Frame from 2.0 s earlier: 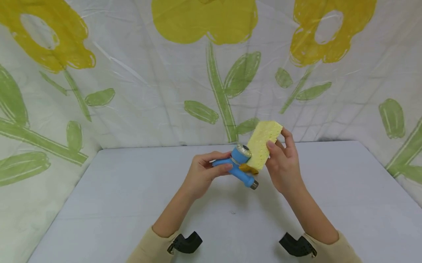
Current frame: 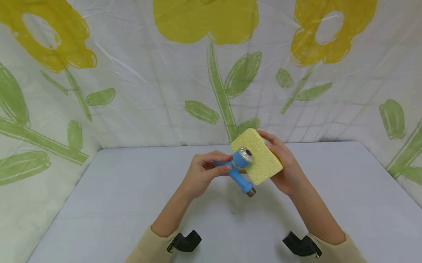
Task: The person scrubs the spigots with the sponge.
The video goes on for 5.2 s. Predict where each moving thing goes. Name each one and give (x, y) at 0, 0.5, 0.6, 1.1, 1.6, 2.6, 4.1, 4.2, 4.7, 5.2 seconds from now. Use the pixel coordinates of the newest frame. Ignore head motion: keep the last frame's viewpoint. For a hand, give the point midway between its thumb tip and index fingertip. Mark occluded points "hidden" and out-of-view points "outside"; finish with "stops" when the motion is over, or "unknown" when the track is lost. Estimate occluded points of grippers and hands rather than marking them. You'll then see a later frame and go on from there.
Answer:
blue spigot: (235, 169) (229, 167) (228, 166) (225, 167) (225, 169) (225, 169) (220, 168) (220, 168) (221, 165) (222, 159)
yellow sponge: (258, 156) (261, 161) (262, 162) (262, 171) (261, 174) (256, 174) (252, 165) (252, 162) (254, 166) (254, 169)
left hand: (229, 164) (225, 160) (223, 157) (221, 157) (222, 160) (221, 162) (219, 154) (219, 155) (216, 154) (211, 154)
right hand: (258, 137) (256, 143) (255, 144) (250, 154) (248, 161) (245, 165) (242, 175) (242, 173) (247, 171) (251, 161)

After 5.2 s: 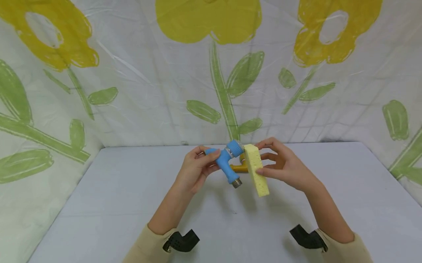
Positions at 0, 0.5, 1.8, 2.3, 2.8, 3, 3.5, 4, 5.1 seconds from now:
blue spigot: (224, 159) (231, 166) (231, 166) (230, 166) (227, 162) (228, 162) (230, 162) (231, 163) (221, 155)
yellow sponge: (256, 169) (263, 163) (262, 166) (260, 167) (256, 163) (257, 162) (259, 160) (260, 158) (265, 158)
left hand: (213, 154) (221, 160) (222, 159) (224, 159) (218, 153) (220, 155) (221, 156) (222, 156) (211, 147)
right hand: (253, 161) (256, 152) (257, 157) (254, 159) (254, 160) (254, 155) (255, 153) (255, 150) (261, 150)

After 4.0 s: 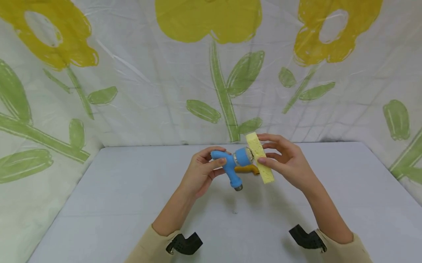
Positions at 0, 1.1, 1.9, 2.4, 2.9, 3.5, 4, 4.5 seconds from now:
blue spigot: (231, 162) (220, 155) (206, 154) (206, 157) (205, 161) stops
yellow sponge: (260, 158) (266, 158) (283, 162) (288, 161) (288, 163) stops
left hand: (222, 156) (211, 146) (207, 154) (207, 161) (207, 166) stops
right hand: (255, 149) (261, 149) (277, 152) (280, 151) (279, 154) (278, 157) (277, 157) (280, 157)

